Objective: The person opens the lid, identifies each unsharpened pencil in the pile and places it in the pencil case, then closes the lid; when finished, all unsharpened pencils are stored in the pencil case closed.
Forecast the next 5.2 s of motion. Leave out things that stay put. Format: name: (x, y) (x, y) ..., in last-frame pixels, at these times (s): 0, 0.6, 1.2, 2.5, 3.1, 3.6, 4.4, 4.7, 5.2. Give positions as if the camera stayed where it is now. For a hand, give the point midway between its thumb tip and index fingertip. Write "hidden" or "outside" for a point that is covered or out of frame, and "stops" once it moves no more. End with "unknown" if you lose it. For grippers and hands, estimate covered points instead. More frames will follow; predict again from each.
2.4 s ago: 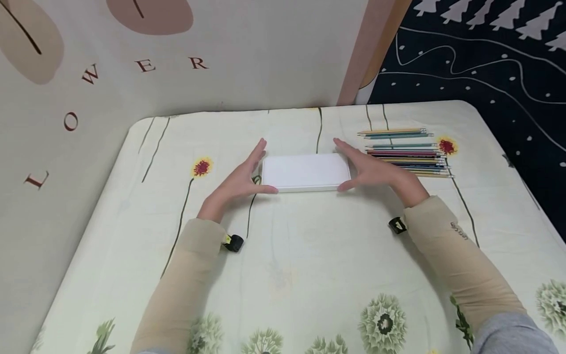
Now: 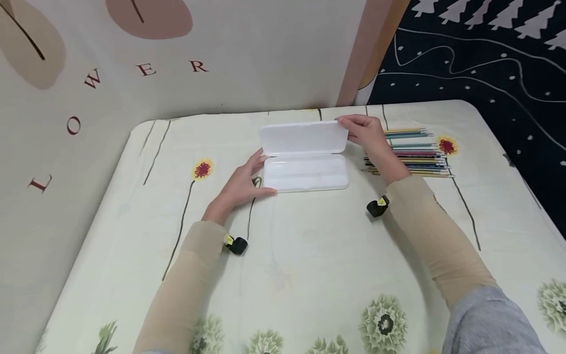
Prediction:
right hand: (330, 118) (328, 114) (331, 114) (393, 113) (415, 121) (430, 132) (431, 150) (431, 152) (437, 141)

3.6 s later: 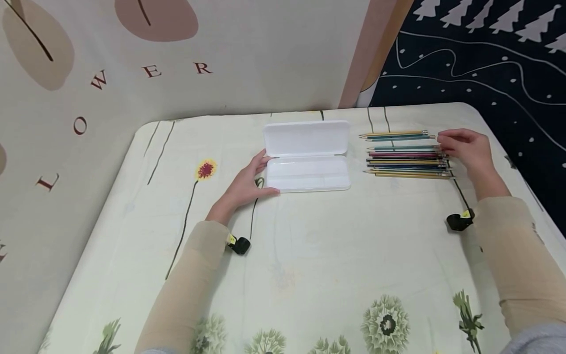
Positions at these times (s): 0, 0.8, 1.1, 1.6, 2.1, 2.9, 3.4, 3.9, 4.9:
red striped pencil: (404, 154) (405, 154) (405, 155) (409, 150) (406, 147) (368, 148) (345, 153) (326, 159) (307, 170)
right hand: (431, 133) (433, 152) (433, 153) (439, 143) (443, 136) (400, 135) (374, 138) (354, 144) (338, 157)

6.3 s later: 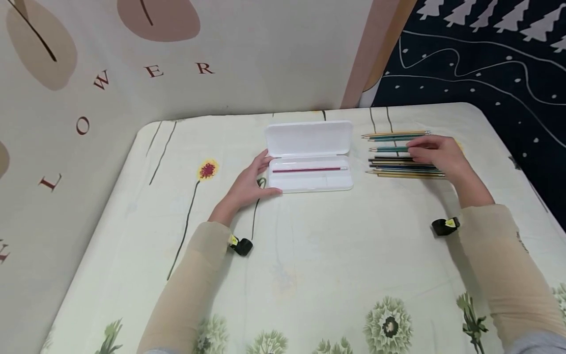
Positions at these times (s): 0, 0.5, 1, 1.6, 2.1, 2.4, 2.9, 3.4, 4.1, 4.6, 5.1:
black striped pencil: (407, 158) (407, 158) (407, 158) (412, 156) (413, 153) (415, 150) (391, 150) (365, 155) (332, 163) (316, 167) (310, 168)
right hand: (399, 146) (432, 142) unknown

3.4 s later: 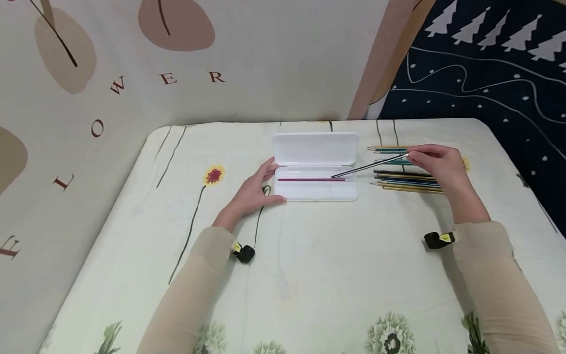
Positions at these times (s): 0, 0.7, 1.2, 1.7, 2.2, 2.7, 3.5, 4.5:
black striped pencil: (371, 165) (338, 172) (322, 175) (315, 176) stops
right hand: (401, 150) (365, 157) (351, 166) (344, 169) (345, 170) (359, 167) (401, 164) unknown

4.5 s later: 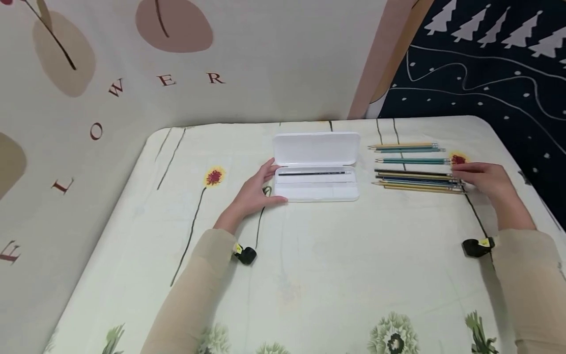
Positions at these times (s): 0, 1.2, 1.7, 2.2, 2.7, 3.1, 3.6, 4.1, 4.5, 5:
black striped pencil: (414, 172) (414, 167) (407, 163) (378, 166) (347, 171) (332, 173) (321, 175) (317, 181) stops

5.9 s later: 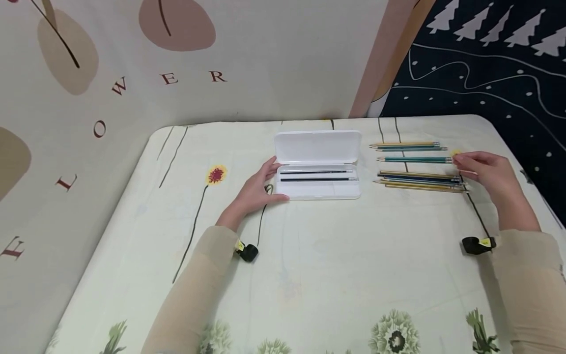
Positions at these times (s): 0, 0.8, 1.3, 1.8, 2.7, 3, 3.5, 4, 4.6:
yellow striped pencil: (418, 174) (418, 174) (419, 175) (409, 171) (389, 164) (377, 165) (358, 167) (333, 168) (322, 168)
right hand: (447, 155) (450, 169) (447, 172) unknown

